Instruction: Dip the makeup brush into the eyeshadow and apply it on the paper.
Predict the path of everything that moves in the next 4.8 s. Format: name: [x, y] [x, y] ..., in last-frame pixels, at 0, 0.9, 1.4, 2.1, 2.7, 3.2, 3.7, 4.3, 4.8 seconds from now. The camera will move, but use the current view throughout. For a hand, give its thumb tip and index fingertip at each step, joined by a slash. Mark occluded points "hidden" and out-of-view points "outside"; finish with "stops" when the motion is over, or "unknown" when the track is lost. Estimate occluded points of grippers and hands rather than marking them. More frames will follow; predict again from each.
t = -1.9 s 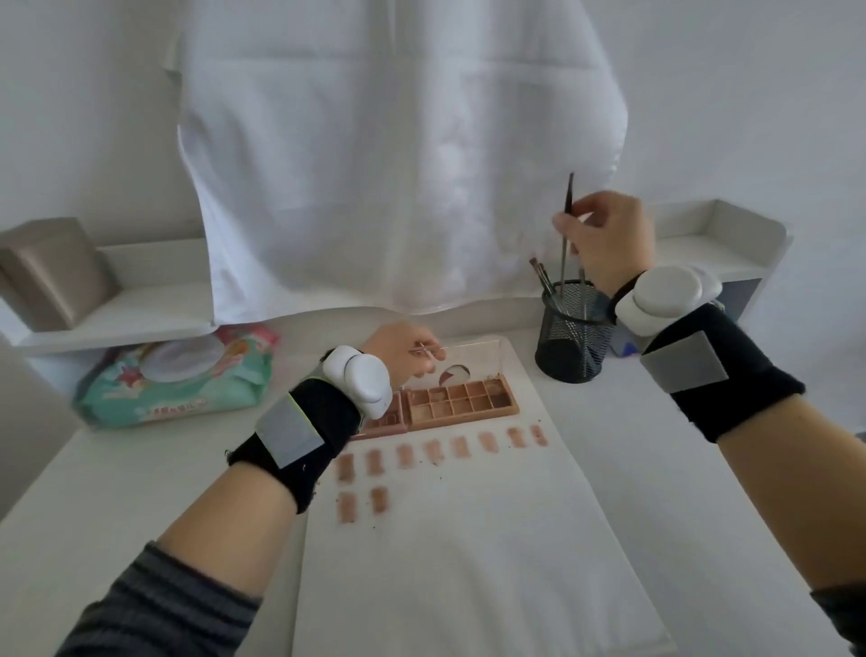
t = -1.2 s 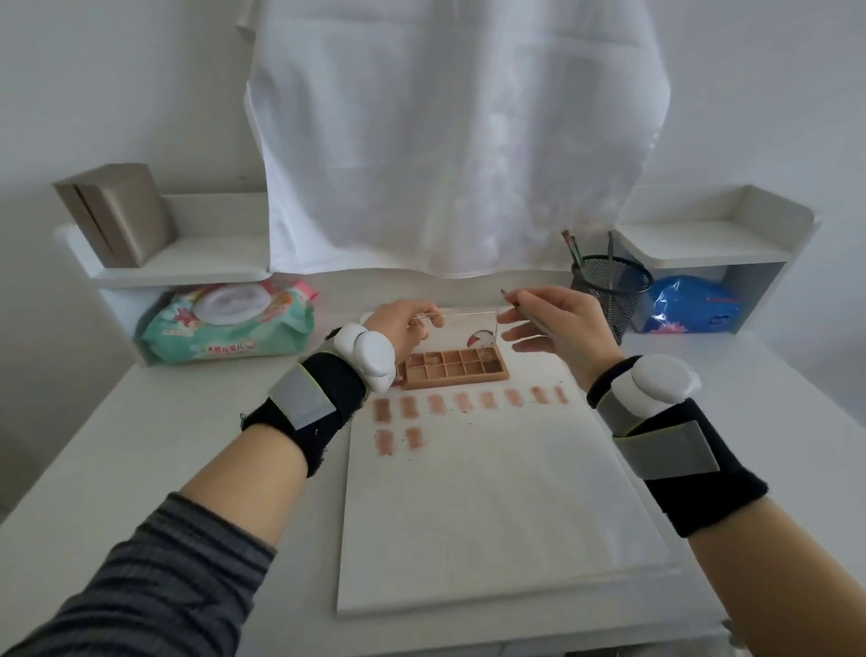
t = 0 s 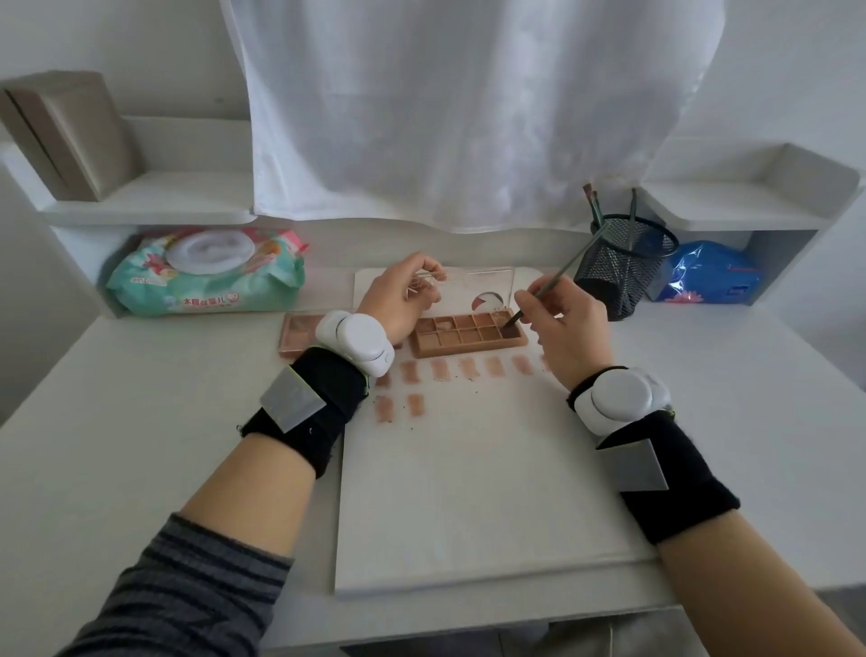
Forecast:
thin dark green makeup brush: [555, 279] [554, 286] [561, 286] [513, 305] [498, 332] [492, 337] [493, 334] [497, 335] [502, 332]
left hand: [431, 290]/[442, 281] [432, 290]/[443, 280] [431, 287]/[443, 279] [414, 297]/[413, 291] [409, 297]/[415, 297] [409, 300]/[416, 302] [406, 294]/[415, 293] stops
right hand: [518, 290]/[524, 299] [528, 289]/[530, 297] [534, 288]/[536, 299] [469, 318]/[474, 329] [456, 348]/[459, 359] [452, 355]/[457, 368] [454, 352]/[457, 362] [460, 353]/[463, 372] [464, 347]/[465, 363]

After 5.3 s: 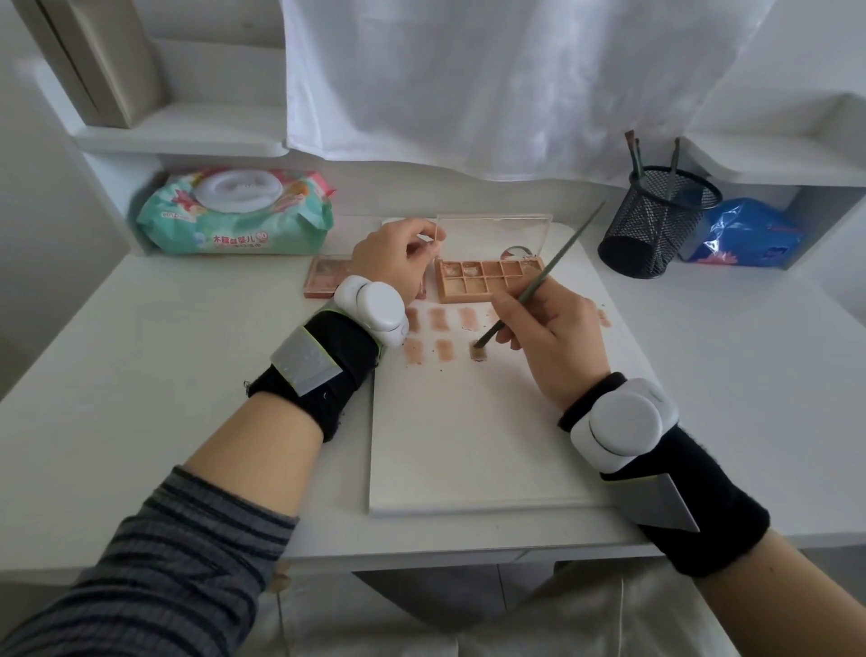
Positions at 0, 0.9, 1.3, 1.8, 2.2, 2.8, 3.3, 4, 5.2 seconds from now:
thin dark green makeup brush: [541, 275] [539, 275] [540, 276] [532, 282] [536, 277] [539, 276] [629, 218] [586, 253] [575, 274]
right hand: [494, 291]/[497, 303] [495, 290]/[495, 303] [495, 295]/[500, 311] [490, 299]/[495, 313] [492, 292]/[495, 306] [497, 294]/[500, 310] [558, 234]/[576, 233] [552, 247]/[552, 262] [542, 274]/[537, 290]

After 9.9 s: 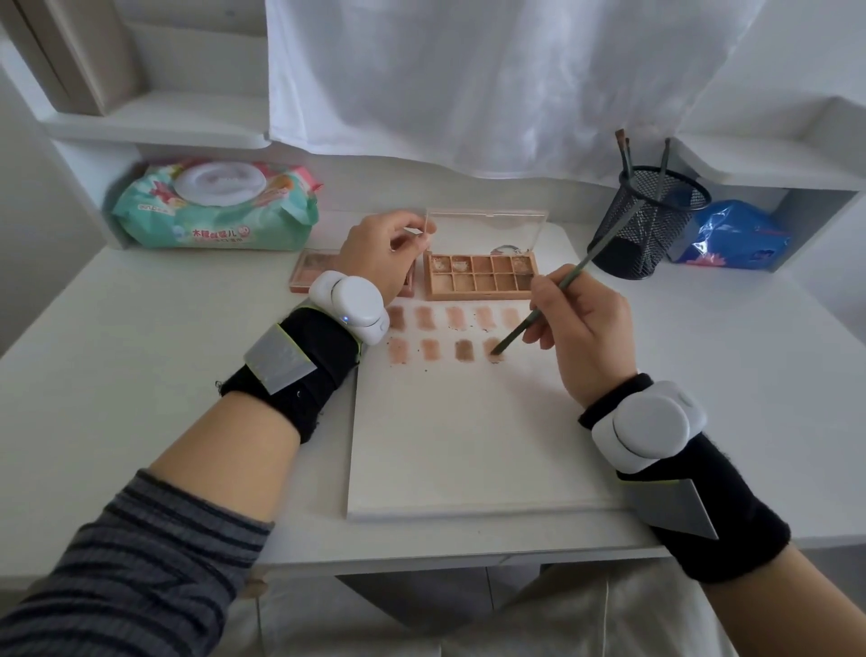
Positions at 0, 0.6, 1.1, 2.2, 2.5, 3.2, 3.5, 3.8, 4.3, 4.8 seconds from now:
thin dark green makeup brush: [566, 280] [579, 255] [566, 253] [566, 257] [567, 257] [594, 276] [595, 281] [596, 278] [600, 281] [603, 278]
right hand: [538, 275]/[533, 301] [551, 242]/[536, 255] [537, 246]/[534, 255] [542, 243]/[538, 256] [544, 244]/[539, 260] [573, 269]/[563, 288] [574, 272]/[567, 299] [578, 270]/[567, 294] [580, 271]/[573, 303] [584, 268]/[575, 297]

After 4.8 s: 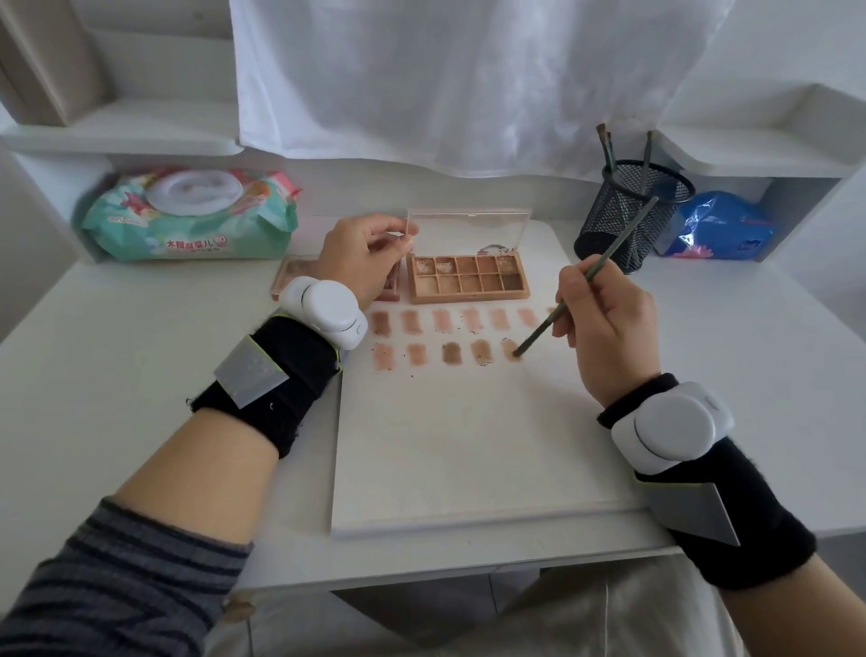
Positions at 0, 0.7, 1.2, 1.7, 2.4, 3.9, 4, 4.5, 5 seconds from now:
thin dark green makeup brush: [587, 276] [577, 277] [526, 250] [527, 256] [525, 256] [608, 292] [610, 292] [619, 281] [621, 283]
right hand: [567, 267]/[560, 297] [556, 270]/[548, 302] [494, 243]/[486, 250] [497, 246]/[489, 260] [498, 249]/[491, 261] [594, 270]/[584, 302] [597, 270]/[585, 303] stops

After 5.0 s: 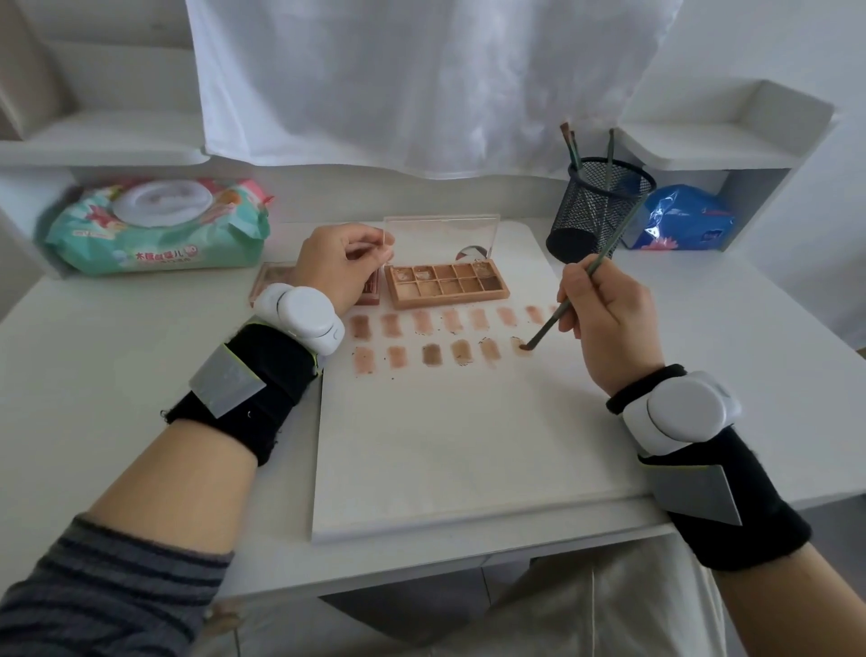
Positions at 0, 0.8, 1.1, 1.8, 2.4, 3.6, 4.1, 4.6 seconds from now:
thin dark green makeup brush: [587, 275] [581, 276] [585, 276] [588, 276] [585, 281] [501, 261] [497, 263] [504, 255]
left hand: [389, 248]/[395, 243] [386, 249]/[392, 243] [386, 249]/[393, 244] [386, 248]/[394, 243] [388, 244]/[395, 239] [403, 242]/[412, 238] stops
right hand: [569, 265]/[558, 296] [567, 264]/[550, 290] [573, 261]/[558, 292] [574, 260]/[562, 290] [573, 261]/[562, 294] [474, 260]/[464, 274] [473, 258]/[462, 271] [481, 251]/[472, 268]

